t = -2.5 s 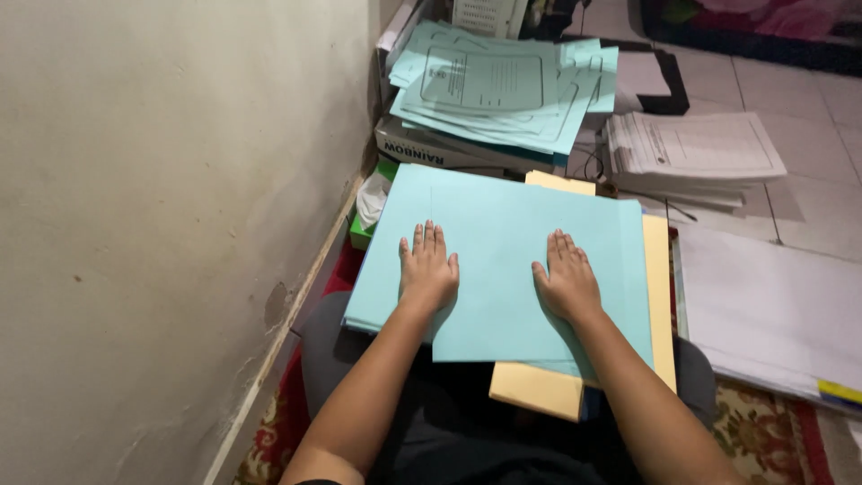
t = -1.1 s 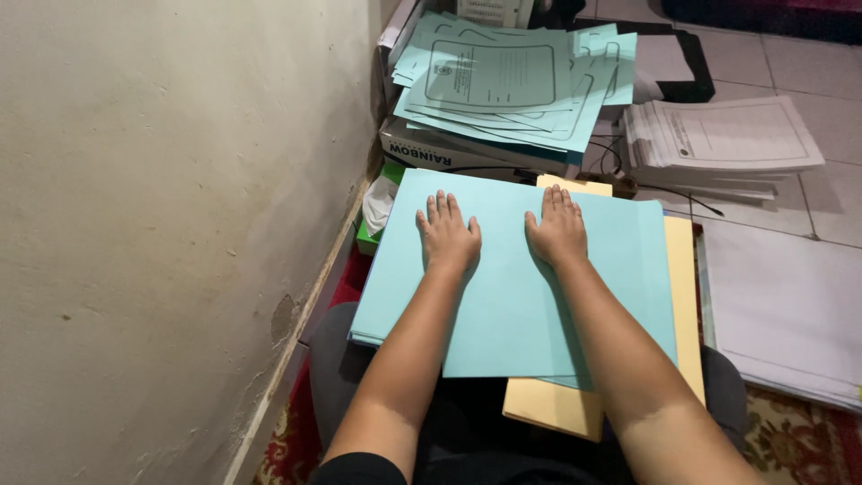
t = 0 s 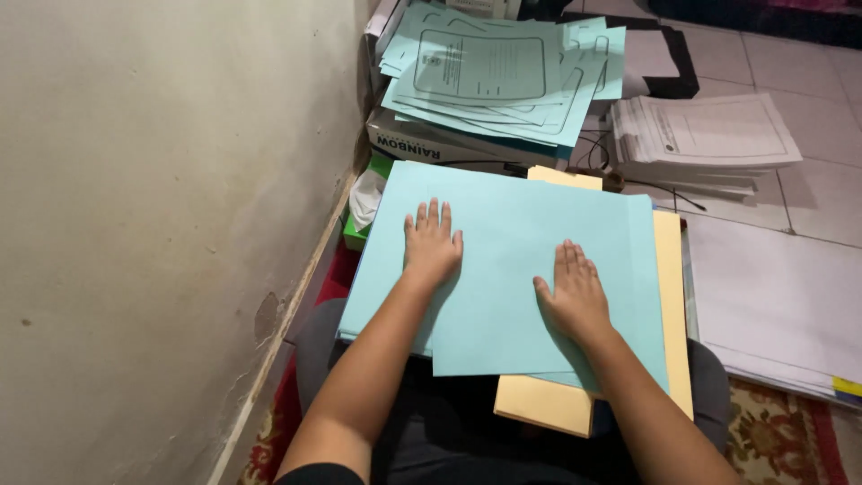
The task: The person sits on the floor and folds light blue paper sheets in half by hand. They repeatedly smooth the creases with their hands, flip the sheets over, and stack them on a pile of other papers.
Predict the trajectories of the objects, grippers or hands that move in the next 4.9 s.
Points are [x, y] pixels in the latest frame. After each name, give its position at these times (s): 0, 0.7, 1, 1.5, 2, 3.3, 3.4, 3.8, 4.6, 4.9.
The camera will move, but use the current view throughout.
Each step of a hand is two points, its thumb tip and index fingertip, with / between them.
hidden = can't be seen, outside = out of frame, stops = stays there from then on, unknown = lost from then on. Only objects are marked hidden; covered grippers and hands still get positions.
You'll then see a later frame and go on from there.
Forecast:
light blue printed paper folder: [501, 286] [499, 284] [519, 290] [559, 321] [531, 278] [514, 109] [511, 100] [465, 92] stops
left hand: [459, 234]/[447, 208] [486, 403]/[466, 315] [449, 373]/[465, 347] [499, 436]/[505, 403] [465, 332]/[484, 319] [477, 309]/[481, 288] [477, 308]/[481, 289] [476, 310]/[482, 295] [471, 295]/[478, 284] [417, 288]/[368, 267]
right hand: [535, 279]/[560, 250] [567, 245]/[561, 232] [604, 294]/[592, 288] [631, 325]/[640, 301] [534, 378]/[514, 367] [582, 178]/[596, 155] [579, 164]/[593, 142] [667, 179]/[647, 206] [651, 293]/[628, 356] [596, 331]/[607, 333]

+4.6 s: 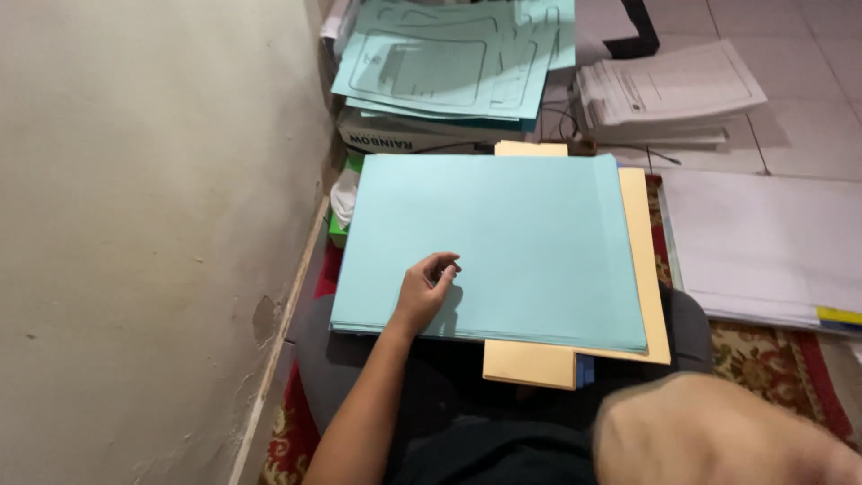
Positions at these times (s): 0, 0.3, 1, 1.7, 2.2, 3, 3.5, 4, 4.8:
light blue printed paper folder: [488, 247] [488, 247] [488, 247] [488, 247] [485, 253] [472, 255] [416, 274] [402, 280] [405, 275]
left hand: [452, 271]/[458, 260] [402, 271]/[354, 257] [399, 273]/[344, 257] [372, 265]/[344, 255] [370, 267]/[348, 255] [347, 270]/[337, 266] [354, 284]/[322, 265] [514, 248]/[506, 231] [506, 242]/[500, 214]
right hand: [577, 232]/[567, 294] [576, 291]/[586, 292] [587, 293]/[614, 273] [609, 287]/[632, 269] [601, 289]/[634, 264] [606, 289]/[610, 249] [555, 293]/[548, 241] [521, 304]/[516, 275] [511, 245]/[508, 215]

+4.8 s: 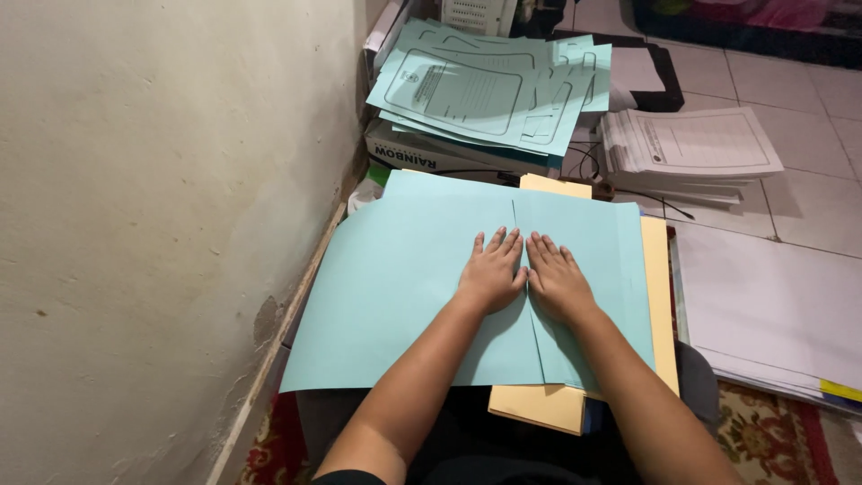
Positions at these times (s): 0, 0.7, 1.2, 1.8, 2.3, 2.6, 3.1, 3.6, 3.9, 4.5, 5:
light blue printed paper folder: [418, 290] [418, 293] [416, 294] [419, 293] [414, 295] [422, 293] [415, 303] [428, 270] [419, 288] [417, 287] [419, 304]
left hand: [525, 270]/[521, 241] [520, 263]/[512, 235] [515, 264]/[507, 233] [518, 261]/[515, 237] [497, 258]/[500, 231] [513, 258]/[509, 228] [522, 240]/[518, 215] [523, 243]/[522, 218] [513, 260]/[516, 234] [520, 264]/[514, 237] [532, 230]/[525, 204]
right hand: [528, 273]/[527, 242] [532, 282]/[527, 252] [518, 232]/[516, 206] [535, 332]/[532, 296] [513, 223]/[515, 198] [529, 272]/[533, 245] [533, 363]/[534, 322] [539, 309]/[540, 273] [521, 254]/[521, 226] [525, 287]/[527, 257] [543, 367]/[548, 324]

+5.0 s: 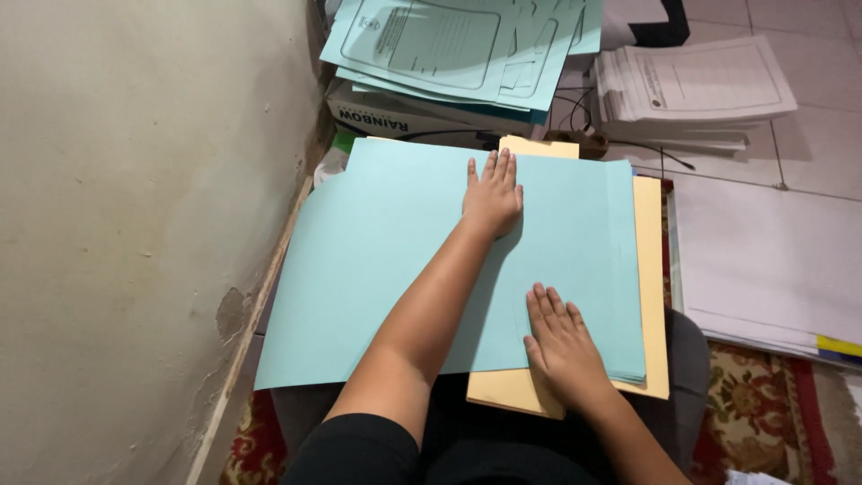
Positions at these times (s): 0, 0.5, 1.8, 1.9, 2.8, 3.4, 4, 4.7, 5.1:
light blue printed paper folder: [397, 273] [406, 241] [403, 260] [404, 259] [434, 256] [502, 259] [472, 254] [470, 249] [471, 263]
left hand: [517, 186]/[509, 156] [505, 200]/[501, 171] [517, 183]/[508, 153] [524, 204]/[521, 173] [569, 337]/[565, 334] [473, 255]/[493, 253] [430, 261]/[415, 251] [517, 232]/[515, 202] [503, 221]/[504, 192]
right hand: [529, 336]/[534, 290] [517, 210]/[514, 177] [530, 332]/[531, 288] [532, 328]/[531, 287] [575, 270]/[568, 257] [585, 249]/[569, 202] [527, 274]/[539, 244] [514, 273]/[529, 235] [507, 223]/[513, 188]

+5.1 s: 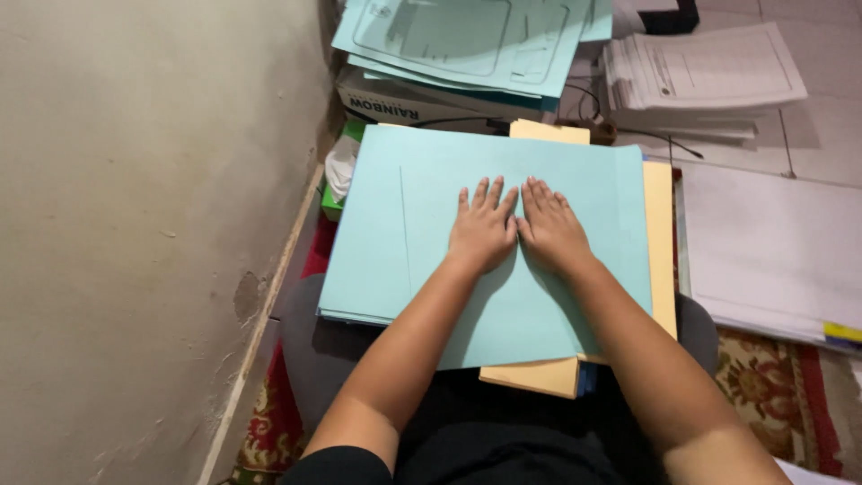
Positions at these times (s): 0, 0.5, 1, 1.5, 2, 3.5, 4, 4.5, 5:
left hand: [514, 221]/[515, 192] [512, 207]/[506, 177] [506, 209]/[499, 179] [507, 209]/[498, 179] [503, 200]/[491, 169] [491, 182]/[475, 154] [440, 202]/[418, 178] [501, 308]/[484, 269] [471, 195]/[451, 170]
right hand: [518, 223]/[524, 187] [537, 270]/[549, 233] [510, 182]/[523, 152] [540, 288]/[549, 251] [508, 184]/[521, 153] [495, 185]/[508, 154] [517, 205]/[529, 175] [513, 302]/[530, 264] [494, 209]/[512, 174]

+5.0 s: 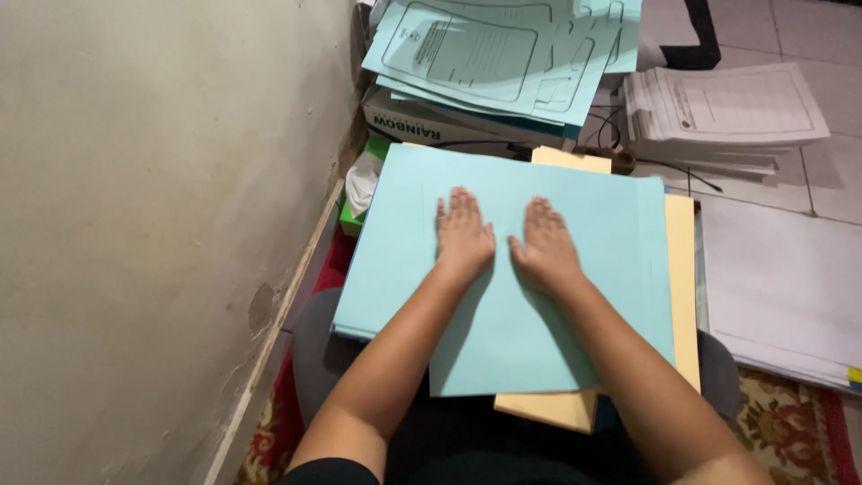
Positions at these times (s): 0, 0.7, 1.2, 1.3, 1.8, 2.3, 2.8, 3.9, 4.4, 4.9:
light blue printed paper folder: [501, 283] [501, 297] [494, 296] [493, 292] [499, 289] [498, 291] [504, 299] [464, 297] [481, 270] [496, 75]
left hand: [490, 225]/[470, 199] [448, 235]/[431, 209] [496, 348]/[489, 307] [496, 320]/[496, 283] [479, 202]/[468, 178] [478, 291]/[460, 252] [461, 388]/[491, 362] [448, 350]/[460, 325] [455, 339]/[470, 344] [302, 354]/[290, 372]
right hand: [512, 241]/[531, 207] [537, 240]/[556, 212] [517, 347]/[530, 302] [503, 323]/[509, 282] [493, 213]/[503, 185] [548, 266]/[564, 236] [604, 333]/[587, 316] [541, 395]/[514, 360] [578, 355]/[575, 336] [564, 120]/[572, 106]

